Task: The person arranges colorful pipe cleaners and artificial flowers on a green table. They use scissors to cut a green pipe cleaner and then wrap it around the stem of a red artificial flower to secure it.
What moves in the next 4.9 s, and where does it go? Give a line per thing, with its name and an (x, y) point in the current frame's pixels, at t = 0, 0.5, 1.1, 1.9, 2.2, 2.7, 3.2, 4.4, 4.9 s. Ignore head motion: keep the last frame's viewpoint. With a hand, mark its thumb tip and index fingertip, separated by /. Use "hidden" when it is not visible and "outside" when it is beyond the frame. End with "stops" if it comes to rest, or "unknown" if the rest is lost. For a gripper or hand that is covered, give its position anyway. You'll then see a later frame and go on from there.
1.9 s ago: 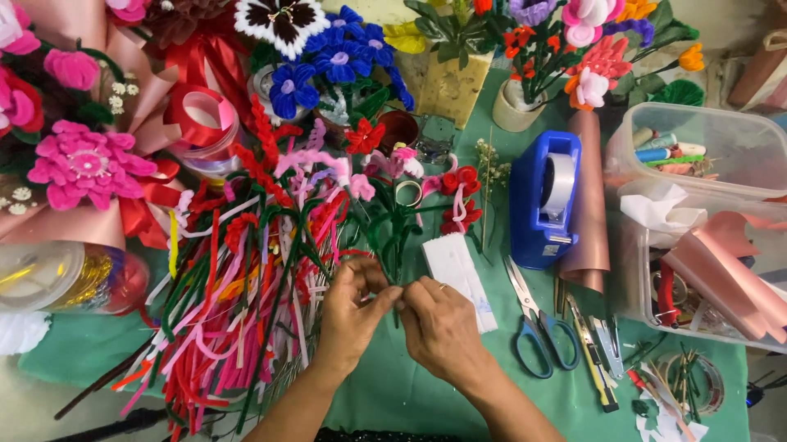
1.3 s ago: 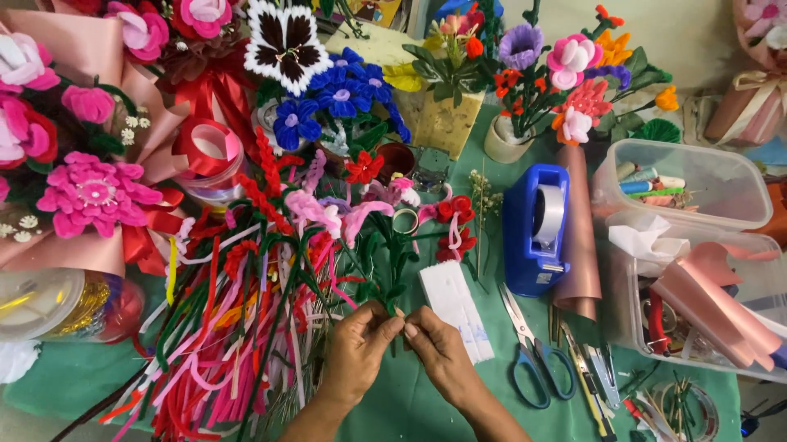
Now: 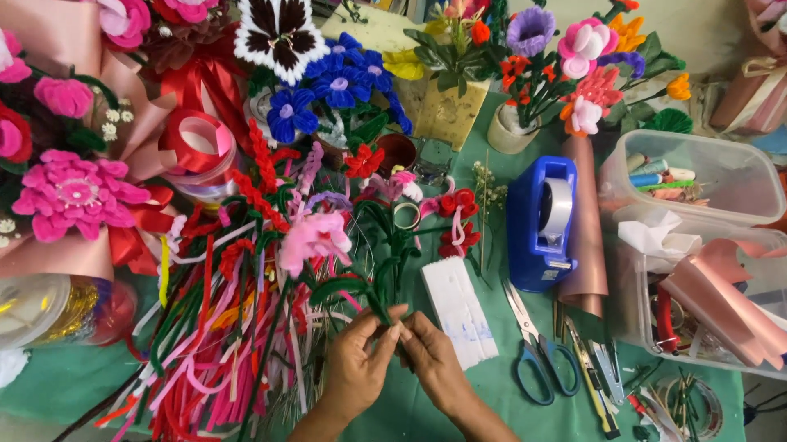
pink pipe-cleaner flower with green stem: (344, 277) (353, 248) (385, 246) (334, 264) (285, 282) (291, 305) (299, 285) (313, 277) (482, 267)
small curled red pipe-cleaner piece: hidden hidden hidden (431, 328) (414, 318) (426, 330) (429, 329) (417, 311) (407, 330)
left hand: (396, 328)/(405, 308) (389, 320)/(406, 318) (407, 321)/(408, 301) (401, 327)/(409, 313) (384, 322)/(393, 316) (396, 325)/(405, 319) (401, 324)/(405, 324) (403, 333)/(400, 313) (416, 354)/(402, 318)
right hand: (400, 330)/(404, 347) (401, 332)/(406, 338) (418, 324)/(413, 339) (415, 322)/(408, 333) (427, 338)/(401, 333) (421, 331)/(422, 338) (424, 332)/(429, 339) (417, 342)/(407, 360) (435, 312)/(427, 315)

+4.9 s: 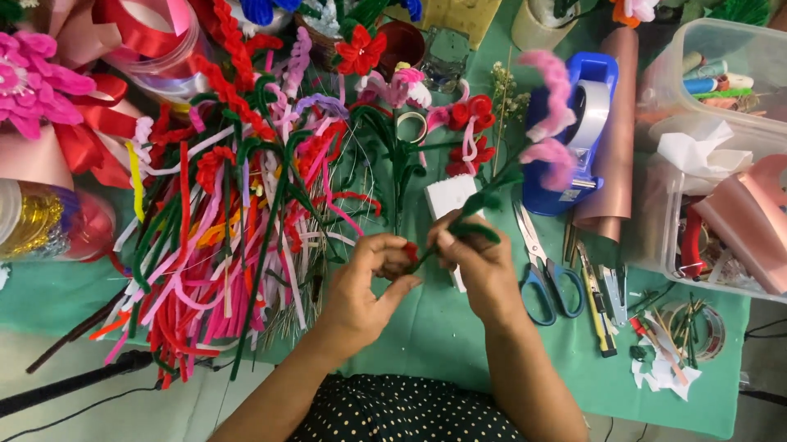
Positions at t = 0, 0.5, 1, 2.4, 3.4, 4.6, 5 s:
pink pipe-cleaner flower with green stem: (498, 184) (502, 181) (513, 185) (543, 205) (529, 204) (571, 212) (579, 216)
small curled red pipe-cleaner piece: (409, 253) (422, 260) (430, 261) (429, 245) (410, 245) (436, 265) (440, 249)
left hand: (418, 277)/(404, 240) (419, 285)/(430, 277) (427, 276)/(437, 287) (424, 271)/(424, 266) (396, 261)/(394, 262) (411, 283)/(435, 277) (413, 293)/(397, 266)
right hand: (441, 234)/(432, 238) (465, 234)/(454, 241) (475, 238)/(463, 245) (477, 240)/(464, 244) (465, 239)/(454, 245) (493, 239)/(485, 239) (498, 231)/(490, 231)

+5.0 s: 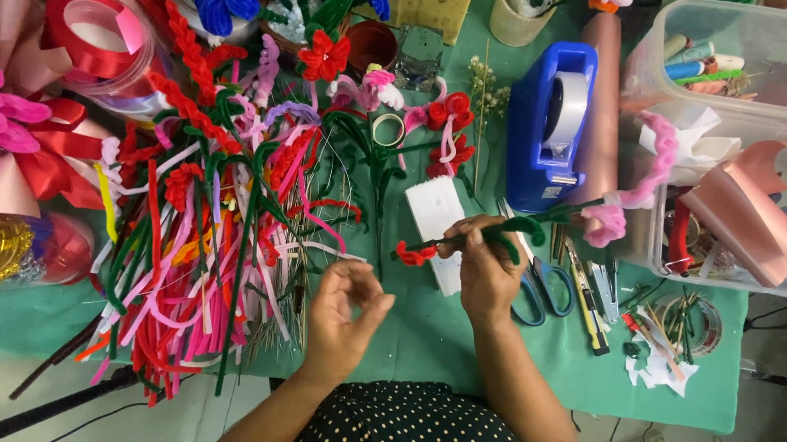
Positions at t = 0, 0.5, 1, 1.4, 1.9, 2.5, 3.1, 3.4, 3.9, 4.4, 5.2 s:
pink pipe-cleaner flower with green stem: (553, 215) (533, 206) (506, 194) (513, 192) (527, 198) (520, 192) (481, 196) (394, 163) (355, 168) (351, 160) (364, 176)
small curled red pipe-cleaner piece: (414, 254) (397, 258) (400, 290) (404, 278) (405, 273) (403, 280) (399, 289) (400, 293) (407, 289) (389, 266) hidden
left hand: (389, 300)/(372, 273) (402, 261)/(411, 245) (395, 264)/(403, 252) (382, 261)/(381, 241) (405, 277)/(406, 271) (387, 266)/(392, 255) (392, 251)/(380, 234) (388, 239)/(383, 245) (387, 239)/(396, 237) (377, 240)/(399, 225) (386, 275)/(386, 258)
right hand: (472, 234)/(465, 233) (448, 237)/(439, 239) (433, 242)/(422, 244) (437, 230)/(430, 233) (443, 231)/(434, 234) (436, 232)/(427, 231) (403, 266)/(400, 268) (393, 264)/(394, 272) (398, 264)/(398, 278) (401, 256)/(399, 267) (399, 261)/(404, 263)

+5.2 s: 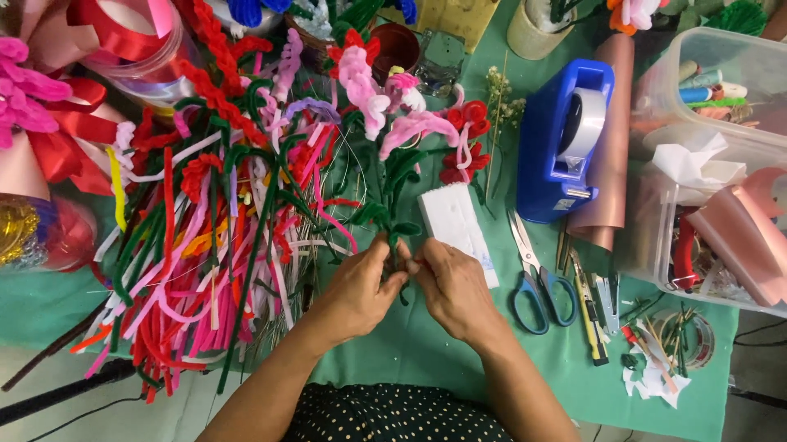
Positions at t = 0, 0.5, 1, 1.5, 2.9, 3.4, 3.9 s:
pink pipe-cleaner flower with green stem: (384, 178) (390, 167) (306, 172) (304, 174) (310, 179) (317, 181) (333, 167)
small curled red pipe-cleaner piece: hidden hidden (399, 244) (392, 259) (412, 240) (425, 238) (422, 235)
left hand: (401, 278)/(401, 261) (414, 272)/(420, 255) (375, 238)/(377, 225) (379, 249)/(383, 232) (390, 239)/(386, 231) (401, 237)/(397, 230) (397, 238)/(397, 231)
right hand: (415, 265)/(419, 267) (429, 255)/(426, 264) (425, 262)/(405, 262) (409, 261)/(407, 268) (438, 274)/(428, 269) (438, 270)/(442, 273) (437, 250)/(442, 257)

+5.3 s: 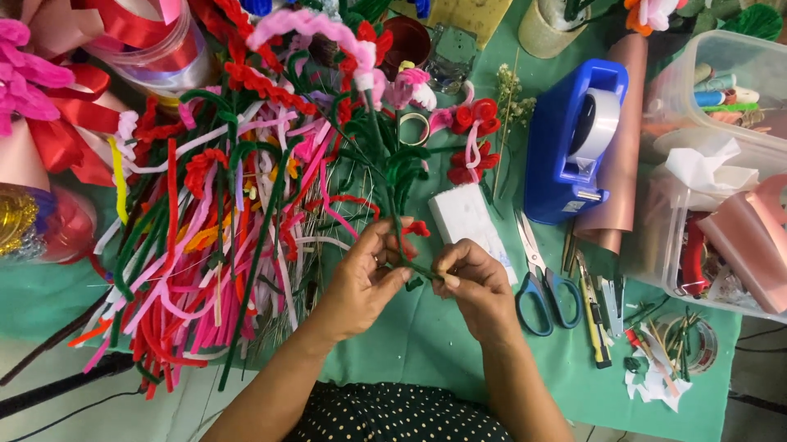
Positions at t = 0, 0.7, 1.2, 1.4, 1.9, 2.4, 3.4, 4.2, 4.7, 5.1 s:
pink pipe-cleaner flower with green stem: (379, 147) (496, 198) (406, 165) (383, 163) (369, 150) (364, 149) (397, 160) (336, 164) (342, 152) (321, 164)
small curled red pipe-cleaner piece: (413, 235) (428, 271) (431, 258) (422, 259) (378, 241) (356, 205) hidden hidden hidden (399, 280)
strip of green floral tape: (430, 276) (434, 287) (430, 280) (431, 276) (409, 274) (409, 277) (424, 288) (458, 312) (485, 293) (481, 290)
left hand: (408, 272)/(406, 218) (431, 295)/(426, 247) (429, 290)/(434, 261) (409, 270)/(423, 246) (387, 239)/(387, 236) (351, 211)/(371, 199) (400, 255)/(401, 253) (399, 253)/(407, 211) (393, 247)/(408, 212) (387, 242)/(408, 216)
right hand: (447, 278)/(446, 267) (439, 282)/(438, 287) (440, 281)/(432, 276) (439, 274)/(431, 271) (419, 280)/(410, 284) (419, 277)/(410, 283) (445, 293)/(436, 293) (478, 316)/(471, 315) (506, 299)/(500, 298) (506, 293)/(499, 293)

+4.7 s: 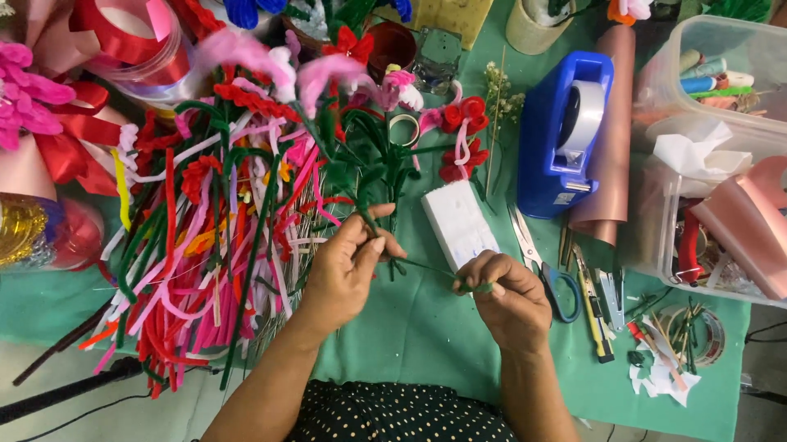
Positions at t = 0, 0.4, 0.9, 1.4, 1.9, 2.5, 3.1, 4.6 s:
pink pipe-cleaner flower with green stem: (326, 153) (306, 165) (290, 153) (309, 140) (315, 149) (292, 146) (262, 141) (358, 148)
strip of green floral tape: (473, 286) (471, 284) (468, 286) (459, 287) (472, 285) (473, 287) (434, 288) (393, 296)
left hand: (380, 243)/(394, 209) (373, 239)/(393, 212) (363, 242)/(357, 222) (354, 238)/(354, 192) (351, 248)/(354, 199) (361, 248)/(373, 213) (323, 232)/(363, 187) (373, 236)/(391, 216)
right hand: (494, 291)/(489, 290) (495, 286)/(489, 286) (489, 286)/(484, 286) (482, 287)/(479, 288) (493, 287)/(491, 287) (495, 290)/(494, 290) (492, 288)/(484, 284) (402, 290)/(393, 303)

